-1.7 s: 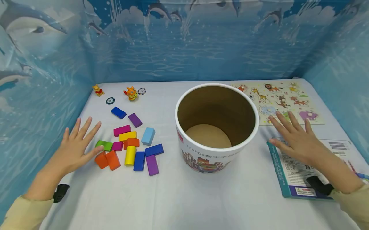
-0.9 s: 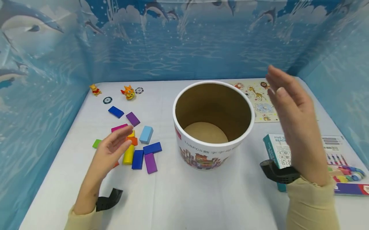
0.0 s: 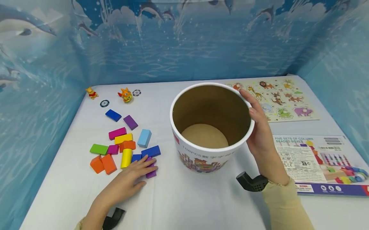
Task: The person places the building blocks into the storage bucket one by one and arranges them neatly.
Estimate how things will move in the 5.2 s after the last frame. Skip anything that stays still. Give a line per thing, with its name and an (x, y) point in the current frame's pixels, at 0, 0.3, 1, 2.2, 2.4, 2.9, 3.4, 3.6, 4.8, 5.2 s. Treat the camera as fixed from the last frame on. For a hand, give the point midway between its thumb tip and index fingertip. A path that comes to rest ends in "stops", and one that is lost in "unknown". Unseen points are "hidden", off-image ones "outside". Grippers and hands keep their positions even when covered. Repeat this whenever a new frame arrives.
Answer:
purple rectangular block: (151, 170) (153, 171) (153, 168) (211, 121) (213, 145) stops
orange triangular block: (97, 164) (97, 164) (97, 164) (97, 164) (97, 164) (97, 164) (97, 164) (92, 163) (94, 166) (88, 164)
left hand: (158, 176) (162, 172) (163, 167) (221, 119) (223, 121) (146, 121) (96, 162) (103, 162) (105, 164) (94, 157)
right hand: (251, 99) (250, 99) (239, 102) stops

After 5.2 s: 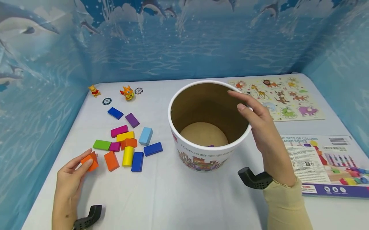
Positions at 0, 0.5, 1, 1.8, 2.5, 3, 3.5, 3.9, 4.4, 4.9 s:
orange triangular block: (91, 161) (152, 107) (212, 117) (192, 132) stops
orange rectangular block: (112, 161) (112, 161) (112, 161) (112, 161) (112, 161) (111, 159) (107, 157) (124, 117) (202, 108) (217, 139)
left hand: (96, 154) (159, 103) (222, 115) (177, 90) (111, 157) (118, 157) (112, 153) (127, 110) (211, 102) (227, 130)

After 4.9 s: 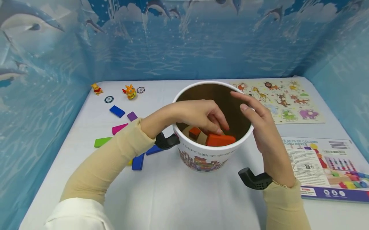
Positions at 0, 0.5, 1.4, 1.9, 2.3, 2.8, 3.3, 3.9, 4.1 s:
orange rectangular block: (220, 140) (209, 143) stops
green rectangular block: (102, 142) (102, 142) (104, 142) (98, 139) (98, 126) (163, 99) (218, 123) (206, 135) (206, 135)
left hand: (231, 131) (171, 100) (109, 140) (102, 138) (101, 126) (163, 97) (222, 119) (218, 111) (154, 103)

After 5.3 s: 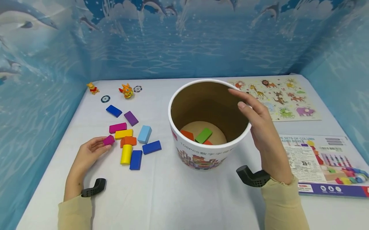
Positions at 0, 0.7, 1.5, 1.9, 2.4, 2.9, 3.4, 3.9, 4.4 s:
magenta square block: (109, 141) (106, 121) (221, 117) (220, 141) hidden hidden hidden hidden hidden
magenta rectangular block: (118, 128) (118, 128) (118, 128) (118, 128) (118, 128) (118, 128) (116, 128) (105, 126) (123, 101)
left hand: (115, 142) (110, 117) (227, 110) (231, 122) (138, 103) (113, 124) (119, 128) (105, 123) (120, 94)

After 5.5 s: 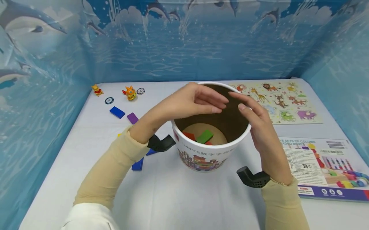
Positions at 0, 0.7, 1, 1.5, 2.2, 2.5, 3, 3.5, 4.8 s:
yellow rectangular block: (119, 135) (119, 135) (119, 135) (125, 130) (143, 97) (196, 102) (222, 130) hidden hidden
orange triangular block: (132, 141) (132, 141) (132, 141) (132, 141) (132, 141) (132, 141) hidden hidden (125, 136)
left hand: (226, 107) (120, 122) (126, 133) (122, 132) (132, 100) (192, 92) (228, 117) (210, 105) (130, 135)

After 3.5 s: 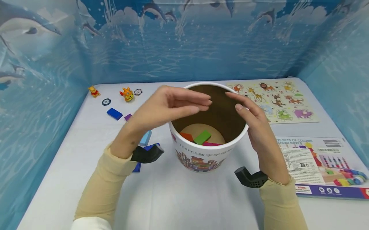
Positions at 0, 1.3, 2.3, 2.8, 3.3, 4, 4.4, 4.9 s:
orange triangular block: hidden (123, 137) (189, 102) (218, 128) hidden hidden hidden hidden
dark blue rectangular block: (115, 114) (115, 114) (115, 114) (115, 114) (115, 114) (115, 114) (110, 114) (107, 109)
left hand: (206, 106) (127, 137) (191, 94) (226, 119) (202, 90) (112, 109) (120, 112) (115, 105)

